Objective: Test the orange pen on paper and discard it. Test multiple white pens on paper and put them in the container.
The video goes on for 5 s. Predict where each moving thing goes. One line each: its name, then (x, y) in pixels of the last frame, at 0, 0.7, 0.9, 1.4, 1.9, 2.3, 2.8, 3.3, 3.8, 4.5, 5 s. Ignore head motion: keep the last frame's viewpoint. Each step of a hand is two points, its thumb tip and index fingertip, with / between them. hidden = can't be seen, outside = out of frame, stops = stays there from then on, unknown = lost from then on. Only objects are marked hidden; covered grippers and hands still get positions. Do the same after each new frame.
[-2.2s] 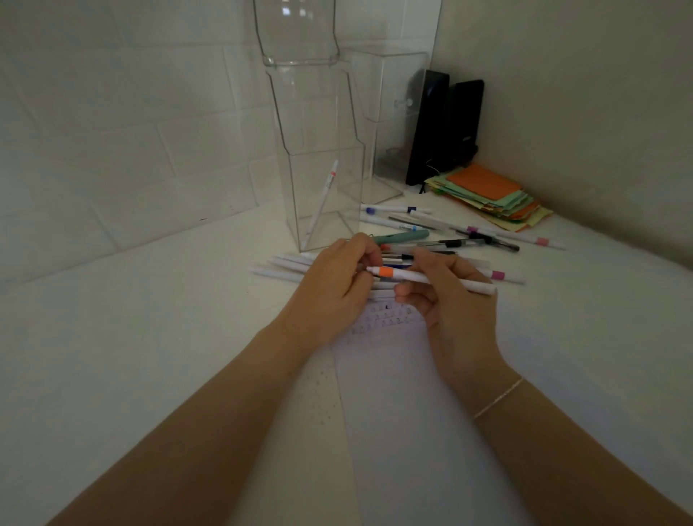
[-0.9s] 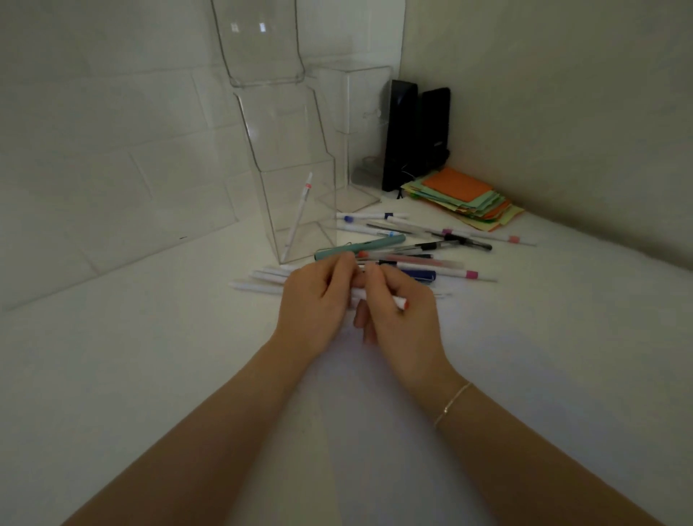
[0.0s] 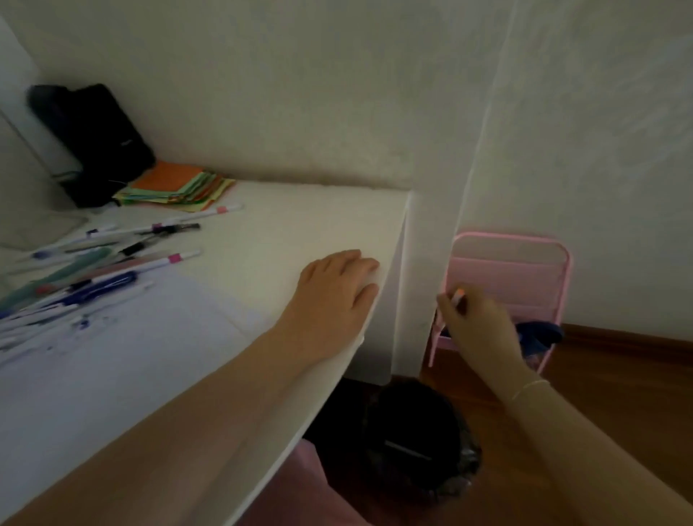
white pen with orange band: (455, 302) (392, 447) hidden hidden hidden hidden hidden hidden hidden hidden hidden
white pen with blue mark: hidden hidden hidden hidden outside (40, 245) (7, 280) (38, 291) (28, 313) (31, 317) (34, 304)
left hand: (372, 283)/(375, 260) (298, 242)/(308, 228) (159, 285)/(173, 272) (29, 339)/(53, 330) outside/(4, 297) outside/(5, 309) outside/(5, 360) outside/(19, 358) outside/(22, 365) outside/(22, 366) outside/(17, 355)
right hand: (441, 293)/(447, 314) (400, 217)/(402, 215) (221, 218)/(207, 200) (88, 303)/(79, 286) outside (56, 177)/(52, 214) (6, 194)/outside outside outside/(6, 373) outside/(9, 374) outside

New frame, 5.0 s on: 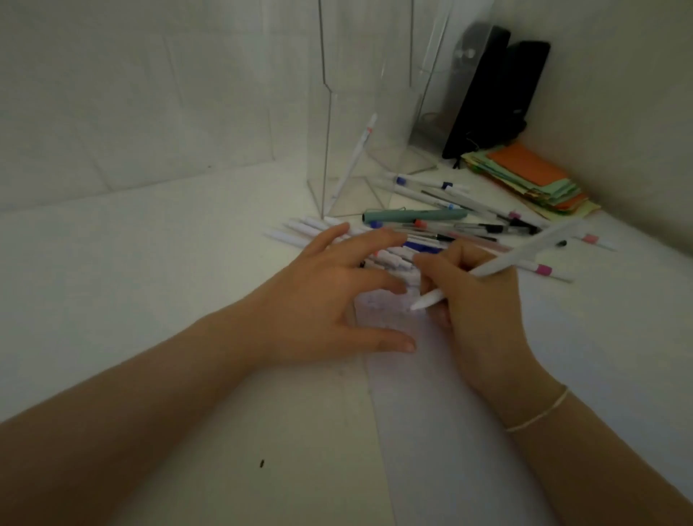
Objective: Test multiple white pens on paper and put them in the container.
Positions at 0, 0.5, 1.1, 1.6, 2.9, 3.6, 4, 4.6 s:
white pen with blue mark: (496, 266) (451, 246) outside (341, 153) (351, 162) stops
white pen with blue mark: hidden hidden hidden hidden (444, 156) (481, 236) (478, 218) (478, 268)
left hand: (414, 342)/(416, 289) (411, 296)/(410, 303) (383, 256)/(367, 218) (382, 270)/(370, 213) (369, 264)/(365, 215) (371, 277)/(395, 258) (405, 342)/(406, 274) (407, 349)/(405, 274)
right hand: (417, 253)/(433, 282) (451, 216)/(500, 166) outside (326, 119)/(338, 115) (459, 154)/(445, 151) (509, 169)/(513, 201) (504, 172)/(509, 198) (399, 260)/(408, 283)

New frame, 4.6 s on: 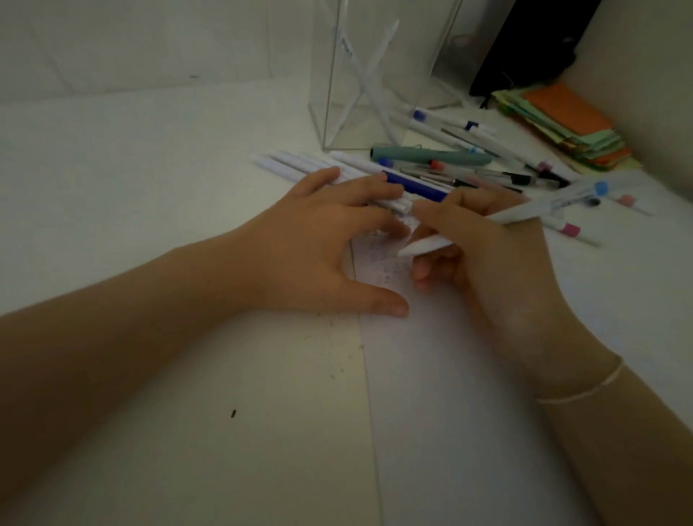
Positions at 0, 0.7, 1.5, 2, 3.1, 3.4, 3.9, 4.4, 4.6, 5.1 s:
white pen with blue mark: (509, 215) (506, 210) (522, 211) (490, 172) (376, 13) (358, 50) stops
white pen with black mark: hidden hidden hidden hidden hidden hidden (322, 188) (435, 119) (487, 114) (457, 146)
left hand: (410, 304)/(415, 221) (414, 308)/(416, 229) (412, 299)/(419, 219) (408, 237)/(406, 244) (350, 196)/(367, 153) (350, 197)/(367, 152) (350, 206)/(363, 175) (368, 167)/(379, 145) (407, 214)/(409, 163) (403, 194)/(404, 189)
right hand: (412, 202)/(418, 230) (419, 220)/(427, 250) (438, 199)/(452, 231) (587, 99)/(474, 157) outside outside (357, 204)/(372, 207) (505, 52)/(480, 64) (580, 10)/(562, 10) (521, 26)/(532, 73)

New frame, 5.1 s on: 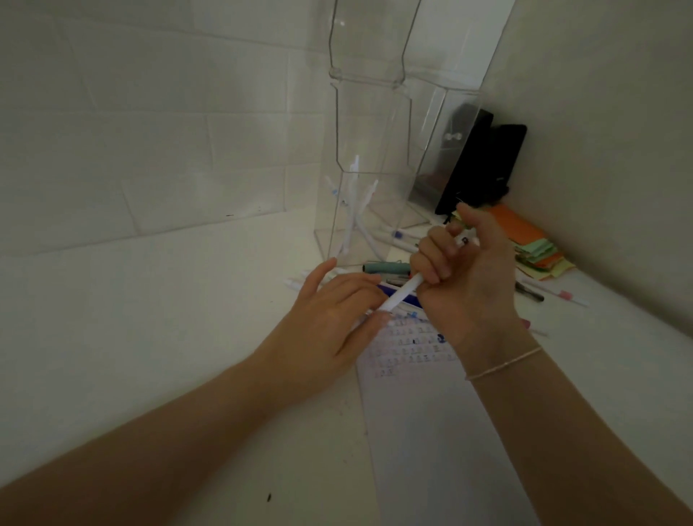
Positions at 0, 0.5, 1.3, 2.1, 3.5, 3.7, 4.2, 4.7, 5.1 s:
white pen with black mark: (422, 277) (484, 311) (463, 325) (465, 318) (482, 67) (381, 114) (354, 217) stops
white pen with red mark: hidden hidden hidden hidden hidden (353, 306) (353, 306) (357, 309) (409, 273)
left hand: (389, 312)/(389, 303) (373, 338)/(391, 327) (408, 405)/(409, 318) (406, 404)/(409, 318) (369, 309)/(375, 297) (359, 308)/(370, 298) (352, 309)/(366, 303) (356, 316)/(364, 303) (372, 308)/(370, 280)
right hand: (452, 208)/(462, 237) (412, 298)/(417, 309) (408, 322)/(417, 345) (410, 323)/(426, 346) (487, 37)/(530, 14) (383, 90)/(391, 65) (390, 109)/(383, 120) (370, 315)/(372, 306) (441, 223)/(435, 230)

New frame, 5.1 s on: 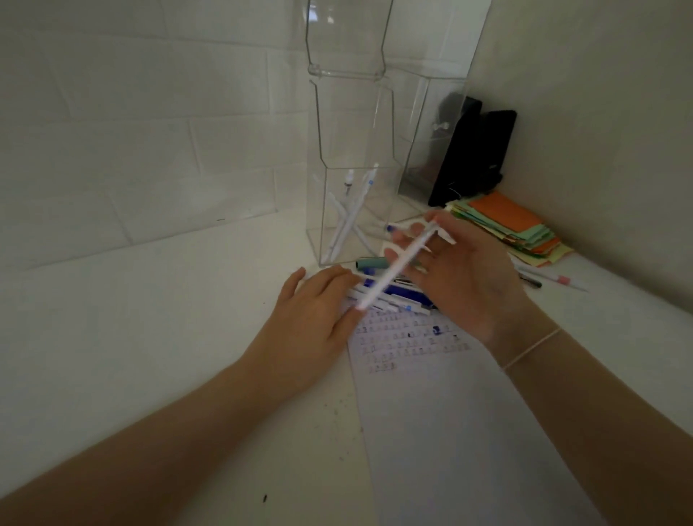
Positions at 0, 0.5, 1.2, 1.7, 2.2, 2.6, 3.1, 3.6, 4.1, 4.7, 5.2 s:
white pen with red mark: (398, 267) (445, 266) (498, 287) (466, 303) (461, 302) (460, 303) (463, 295) (418, 281) (468, 58) (341, 213) (341, 213)
left hand: (363, 304)/(362, 276) (361, 308)/(372, 288) (361, 331)/(371, 306) (361, 331)/(368, 309) (361, 332)/(368, 308) (360, 330)/(367, 308) (393, 337)/(390, 308) (380, 323)/(374, 329) (354, 308)/(354, 282) (343, 306)/(351, 286) (341, 308)/(348, 290)
right hand: (428, 214)/(421, 221) (468, 194)/(483, 236) (433, 276)/(438, 288) (402, 313)/(414, 336) (407, 316)/(420, 336) (402, 315)/(413, 337) (396, 283)/(404, 312) (419, 265)/(453, 235) (455, 47)/(488, 14) (360, 117)/(355, 108) (379, 297)/(373, 285)

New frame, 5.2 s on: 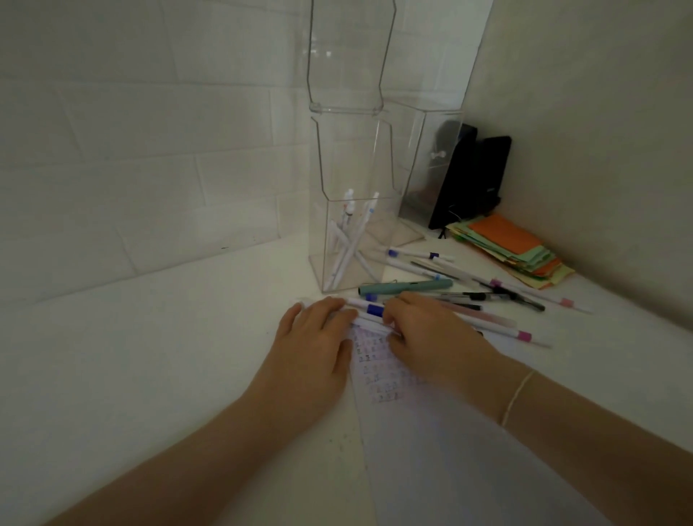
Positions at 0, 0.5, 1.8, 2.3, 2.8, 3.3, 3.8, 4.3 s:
white retractable pen: (363, 323) (389, 303) (486, 304) (489, 345) (482, 345) (480, 346) (490, 337) (426, 300)
left hand: (345, 337)/(351, 318) (344, 327)/(355, 309) (398, 388)/(393, 352) (408, 432)/(403, 332) (409, 439)/(404, 332) (409, 436)/(403, 333) (413, 421)/(409, 329) (395, 345)/(404, 344)
right hand: (382, 325)/(376, 312) (398, 299)/(397, 297) (439, 280)/(418, 305) (422, 334)/(432, 361) (420, 339)/(428, 365) (417, 341)/(426, 366) (423, 327)/(432, 351) (422, 270)/(462, 237)

